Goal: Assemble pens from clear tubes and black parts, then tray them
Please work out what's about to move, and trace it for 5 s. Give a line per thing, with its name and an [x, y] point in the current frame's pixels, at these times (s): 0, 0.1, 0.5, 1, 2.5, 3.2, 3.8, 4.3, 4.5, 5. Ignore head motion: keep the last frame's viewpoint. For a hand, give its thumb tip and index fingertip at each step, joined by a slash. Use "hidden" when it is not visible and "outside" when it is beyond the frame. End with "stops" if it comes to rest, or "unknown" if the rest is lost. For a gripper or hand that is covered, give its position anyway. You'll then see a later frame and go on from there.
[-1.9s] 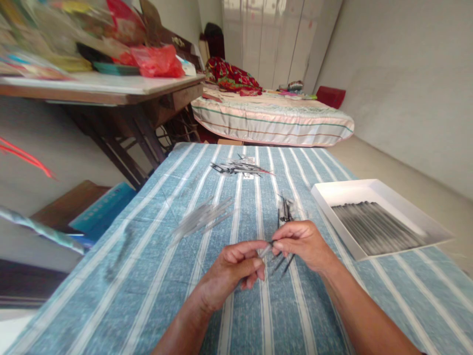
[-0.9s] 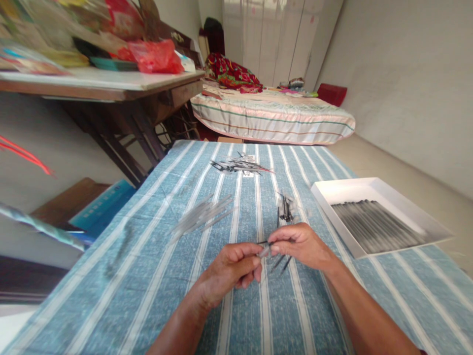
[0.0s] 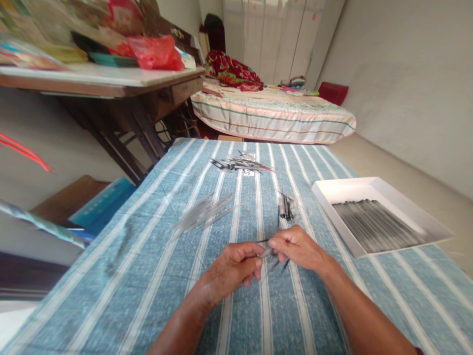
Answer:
clear pen tube: [262, 254] [262, 255] [262, 255] [261, 254] [251, 235] [225, 230] [228, 230] [233, 233] stops
bunch of black pen parts: [286, 207] [286, 207] [286, 207] [286, 207] [286, 207] [286, 207] [286, 207] [286, 204] [283, 200] [277, 210]
left hand: [264, 263]/[270, 258] [264, 262]/[270, 257] [264, 262]/[269, 258] [265, 261]/[270, 256] [254, 246]/[251, 244] [229, 225]/[223, 229] [234, 227]/[229, 230] [239, 228]/[233, 233] [240, 231]/[236, 237] [240, 231]/[236, 236]
right hand: [269, 242]/[280, 260] [269, 244]/[272, 250] [268, 243]/[278, 256] [267, 242]/[275, 252] [294, 256]/[286, 259] [279, 260]/[279, 266] [293, 229]/[290, 232] [283, 215]/[284, 206] [280, 203]/[287, 200] [275, 213]/[274, 208]

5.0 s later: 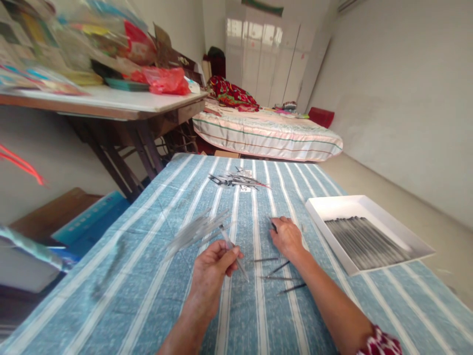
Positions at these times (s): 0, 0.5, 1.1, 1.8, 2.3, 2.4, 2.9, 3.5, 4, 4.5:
clear pen tube: [234, 253] [232, 250] [232, 251] [223, 249] [220, 246] [219, 247] [226, 249] [230, 251] [231, 254] [234, 246]
bunch of black pen parts: [275, 227] [278, 248] stops
black pen refill: hidden [261, 242] [258, 229] stops
pen tip piece: hidden hidden hidden hidden [262, 246] [254, 257] [252, 266] [252, 264] [252, 264] [250, 256]
left hand: [240, 248]/[236, 254] [238, 247]/[232, 252] [239, 246]/[235, 251] [226, 242]/[222, 246] [223, 242]/[220, 244] [222, 242]/[219, 243] [226, 243]/[224, 245] [233, 247]/[232, 246] [236, 248]/[233, 250] [245, 249]/[242, 248]
right hand: [273, 230]/[272, 225] [278, 237]/[273, 227] [303, 228]/[308, 233] [279, 239]/[276, 238] [263, 250]/[262, 252] [260, 261]/[257, 263] [254, 270]/[253, 277] [255, 269]/[251, 271] [256, 268]/[253, 272] [249, 263]/[250, 267]

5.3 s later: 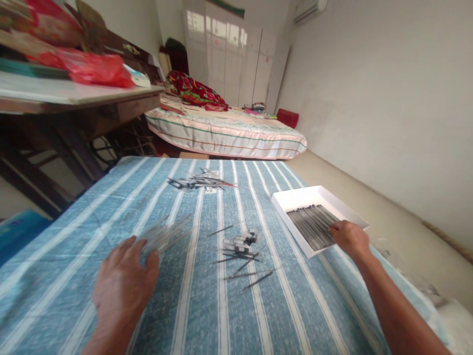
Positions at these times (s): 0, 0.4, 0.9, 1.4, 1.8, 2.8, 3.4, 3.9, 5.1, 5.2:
clear pen tube: hidden hidden hidden hidden hidden hidden [165, 243] [171, 259] [177, 261] [179, 262]
black pen refill: [221, 230] [221, 230] [221, 230] [221, 230] [221, 230] [221, 230] [221, 237] [219, 262] [215, 275] [218, 274]
left hand: [153, 248]/[144, 241] [155, 255]/[148, 247] [156, 257]/[148, 251] [158, 255]/[150, 249] [158, 254]/[150, 250] [158, 259]/[154, 251] [174, 261]/[181, 255] [174, 255]/[173, 255] [182, 259]/[176, 261] [183, 260]/[176, 263]
right hand: [332, 228]/[332, 233] [328, 227]/[330, 234] [327, 228]/[329, 234] [335, 226]/[333, 226] [334, 229]/[332, 229] [292, 227]/[289, 227] [233, 235]/[230, 239] [230, 265]/[230, 273] [231, 281]/[236, 297] [231, 280]/[236, 296]

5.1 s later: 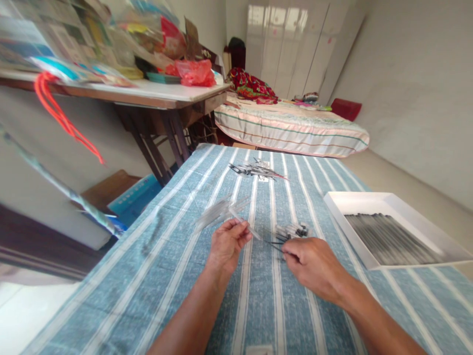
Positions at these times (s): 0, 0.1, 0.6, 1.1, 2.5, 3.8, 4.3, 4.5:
clear pen tube: [245, 224] [246, 225] [266, 229] [275, 229] [277, 236] [279, 246] [283, 253] [285, 253]
left hand: [248, 224]/[244, 223] [249, 225]/[244, 225] [255, 227]/[252, 226] [270, 230]/[273, 248] [278, 244]/[279, 238] [281, 251]/[284, 250] [286, 260]/[287, 260] [287, 259]/[288, 260]
right hand: [289, 253]/[294, 268] [290, 252]/[294, 266] [286, 238]/[284, 224] [289, 228]/[286, 229] [293, 231]/[290, 228] [287, 241]/[285, 241] [288, 245]/[296, 263] [290, 245]/[289, 247]

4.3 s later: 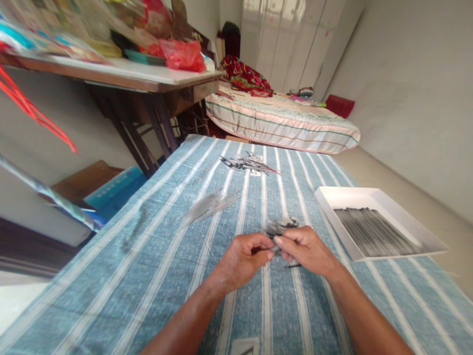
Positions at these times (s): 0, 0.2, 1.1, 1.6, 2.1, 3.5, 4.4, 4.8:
clear pen tube: [272, 248] [274, 249] [274, 250] [275, 249] [273, 247] [240, 221] [245, 227] [248, 227]
left hand: [275, 255]/[276, 255] [275, 254]/[276, 256] [275, 255]/[275, 257] [276, 256]/[276, 257] [272, 254]/[276, 257] [244, 216]/[241, 215] [250, 222]/[247, 225] [253, 224]/[248, 226]
right hand: [278, 240]/[285, 258] [280, 241]/[278, 242] [281, 238]/[287, 254] [281, 240]/[289, 258] [279, 240]/[289, 257] [276, 248]/[274, 252] [273, 252]/[265, 249] [272, 249]/[264, 249]

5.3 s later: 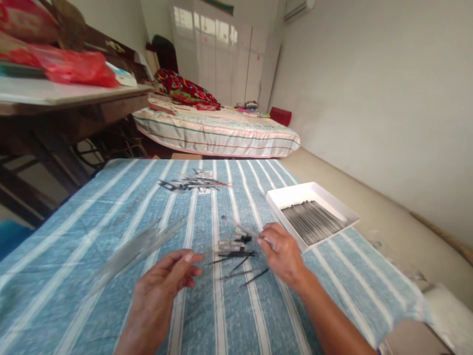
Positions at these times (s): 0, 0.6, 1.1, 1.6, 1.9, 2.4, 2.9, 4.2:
clear pen tube: [246, 232] [323, 215] [323, 218] hidden hidden hidden hidden hidden
clear pen tube: hidden hidden hidden hidden hidden [159, 250] [176, 257] [209, 268]
left hand: [197, 255]/[196, 255] [159, 250]/[156, 249] [138, 252]/[134, 252] [141, 261]/[144, 255] [153, 264]/[153, 259] [160, 264]/[163, 264] [181, 263]/[182, 247] [208, 276]/[213, 270]
right hand: [262, 240]/[257, 244] [328, 222]/[324, 224] [326, 224]/[327, 229] [325, 228]/[326, 232] [319, 225]/[317, 226] [244, 244]/[240, 248] [248, 236]/[248, 242] [224, 264]/[221, 256]

